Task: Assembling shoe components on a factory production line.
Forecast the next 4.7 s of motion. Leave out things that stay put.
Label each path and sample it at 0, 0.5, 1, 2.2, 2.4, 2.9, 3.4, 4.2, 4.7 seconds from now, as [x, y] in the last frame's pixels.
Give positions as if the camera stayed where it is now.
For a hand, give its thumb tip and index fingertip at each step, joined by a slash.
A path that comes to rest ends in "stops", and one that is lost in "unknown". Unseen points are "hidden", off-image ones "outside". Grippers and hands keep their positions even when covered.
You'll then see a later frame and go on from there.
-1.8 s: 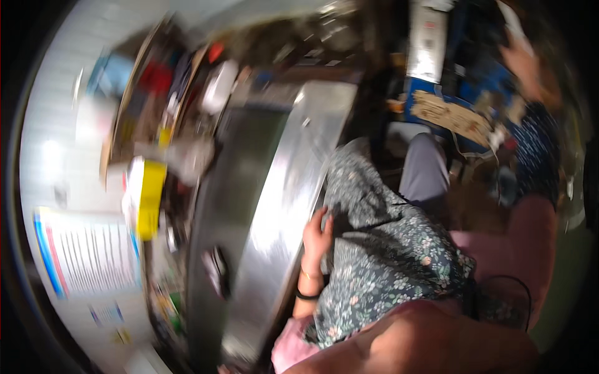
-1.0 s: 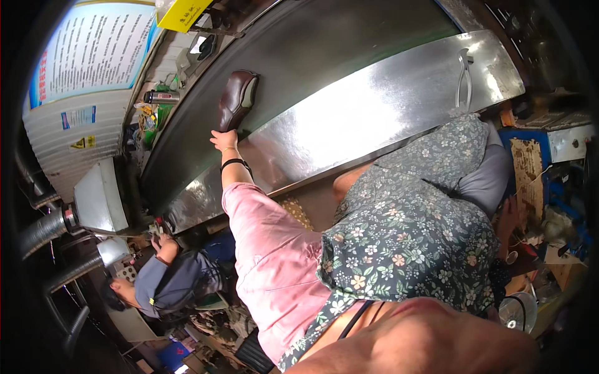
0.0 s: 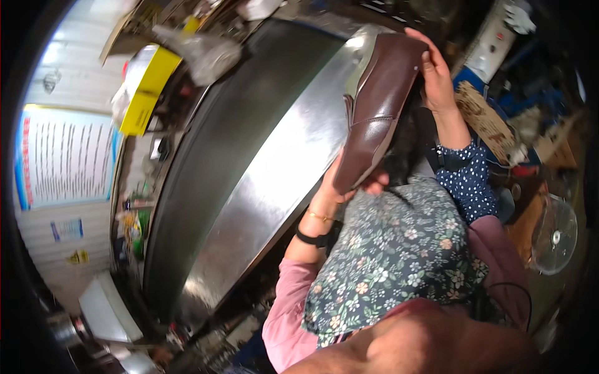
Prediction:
brown leather loafer on a last: [379, 108] [390, 155] [392, 154] [404, 168] [385, 156] [374, 148] [376, 147] [349, 146] [376, 163]
left hand: [334, 148]/[368, 142] [391, 125]/[376, 98] [389, 119]/[380, 98] [398, 130]/[389, 112] [364, 128]/[374, 124] [350, 144]/[354, 146] [358, 156]/[350, 159] [360, 187]/[331, 157] [382, 126]/[364, 96]
right hand: [412, 56]/[404, 36] [384, 112]/[378, 100] [408, 143]/[404, 136] [408, 165]/[407, 146] [400, 149]/[395, 138] [381, 145]/[386, 130] [381, 146]/[389, 129] [351, 77]/[339, 74] [376, 96]/[369, 90]

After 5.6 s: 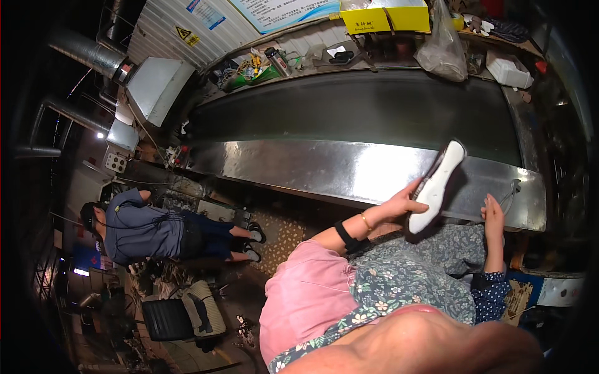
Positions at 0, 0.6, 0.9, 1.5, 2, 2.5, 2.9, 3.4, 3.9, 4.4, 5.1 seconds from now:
brown leather loafer on a last: [436, 187] [415, 165] [414, 171] stops
left hand: [426, 209]/[429, 182] [416, 221]/[422, 204] [382, 186]/[374, 171] [384, 185]/[378, 172] unknown
right hand: [490, 199]/[487, 193] [468, 212]/[470, 207] [471, 209]/[471, 203] [521, 290]/[516, 296] [512, 281]/[509, 286] [511, 252]/[509, 257] [512, 239]/[512, 243] [515, 228]/[517, 234] [487, 210]/[488, 214] [461, 206]/[459, 210] [461, 207]/[458, 211]

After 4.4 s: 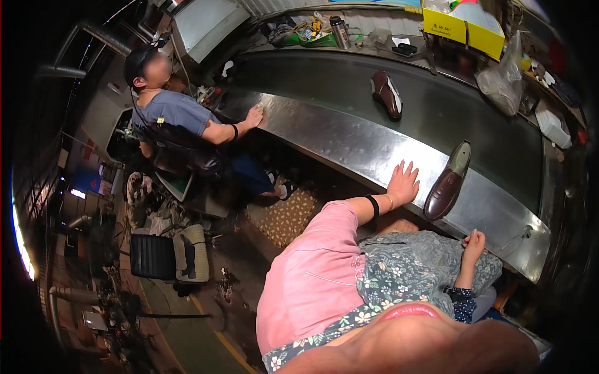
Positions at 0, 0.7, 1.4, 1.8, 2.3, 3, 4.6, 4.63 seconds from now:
brown leather loafer on a last: [448, 182] [448, 182] [448, 182] [448, 182] [448, 182] [448, 182] [517, 271] [523, 285]
right hand: [475, 229]/[472, 232] [474, 230]/[470, 233] [456, 234]/[458, 233] [485, 254]/[493, 248] unknown

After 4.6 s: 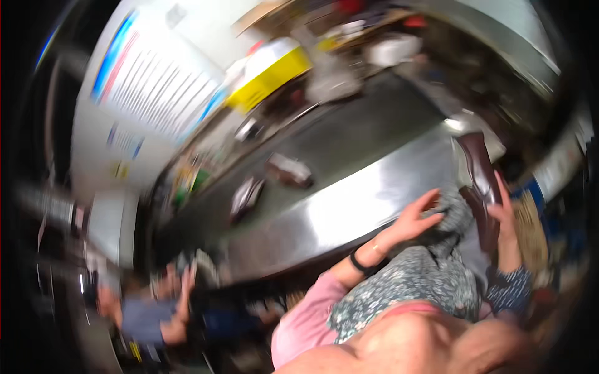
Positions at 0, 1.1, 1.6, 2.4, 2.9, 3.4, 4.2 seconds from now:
brown leather loafer on a last: [290, 170] [290, 170] [290, 170] [288, 163] [379, 161] [445, 243] [442, 247]
left hand: [440, 219]/[438, 192] [412, 228]/[412, 219] [407, 231]/[408, 219] [308, 161]/[295, 174] [377, 185]/[383, 174] [462, 217]/[461, 187] [447, 211]/[444, 195]

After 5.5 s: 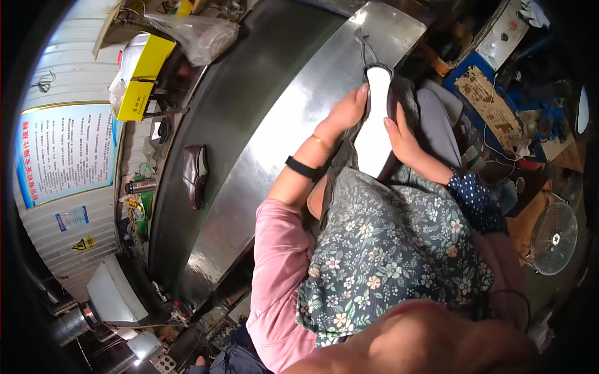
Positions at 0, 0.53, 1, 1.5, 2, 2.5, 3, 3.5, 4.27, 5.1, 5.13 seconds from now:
brown leather loafer on a last: hidden hidden hidden hidden [566, 101] [375, 116] [417, 68] hidden hidden hidden hidden
brown leather loafer on a last: [375, 122] [381, 124] [316, 118] [278, 128] [284, 126] [284, 126] [281, 125] [288, 130] hidden hidden hidden
left hand: [370, 92]/[369, 98] [368, 127]/[361, 135] [324, 139]/[307, 123] [328, 157]/[314, 140] [363, 140]/[358, 124] [352, 89]/[373, 87] [297, 128]/[273, 119] [279, 128]/[276, 123] [333, 137]/[332, 131] [356, 143]/[355, 134] [356, 143]/[356, 134]
right hand: [388, 121]/[400, 102] [392, 124]/[399, 105] [416, 65]/[403, 61] unknown

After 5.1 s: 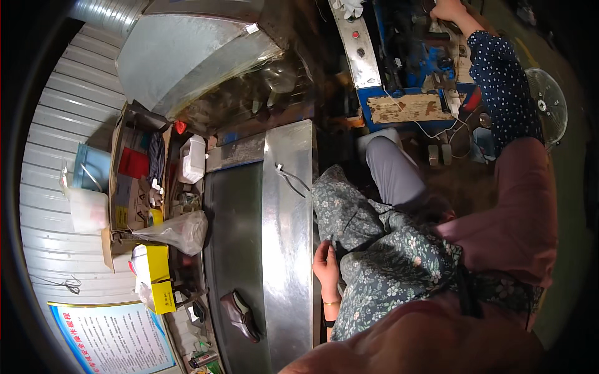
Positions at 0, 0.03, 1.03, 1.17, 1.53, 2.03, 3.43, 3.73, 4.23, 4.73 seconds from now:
brown leather loafer on a last: hidden hidden [436, 3] [437, 1] outside [411, 28] stops
brown leather loafer on a last: [240, 315] [240, 315] [240, 315] [240, 315] [240, 315] [240, 315] [335, 226] [358, 221] [348, 215] [360, 219]
left hand: [330, 248]/[326, 242] [330, 248]/[326, 241] [336, 246]/[329, 239] [337, 246]/[331, 239] [337, 247]/[333, 241] [283, 278]/[280, 278] [337, 225]/[295, 209] [339, 204]/[311, 195] [312, 204]/[293, 196] [331, 203]/[317, 196]
right hand: [437, 16]/outside [436, 15]/outside [428, 32]/[424, 7] [428, 30]/[424, 6] [428, 12]/outside [418, 12]/outside [310, 177]/[300, 176] [325, 197]/[313, 196] [351, 206]/[345, 199] [345, 209]/[355, 205]

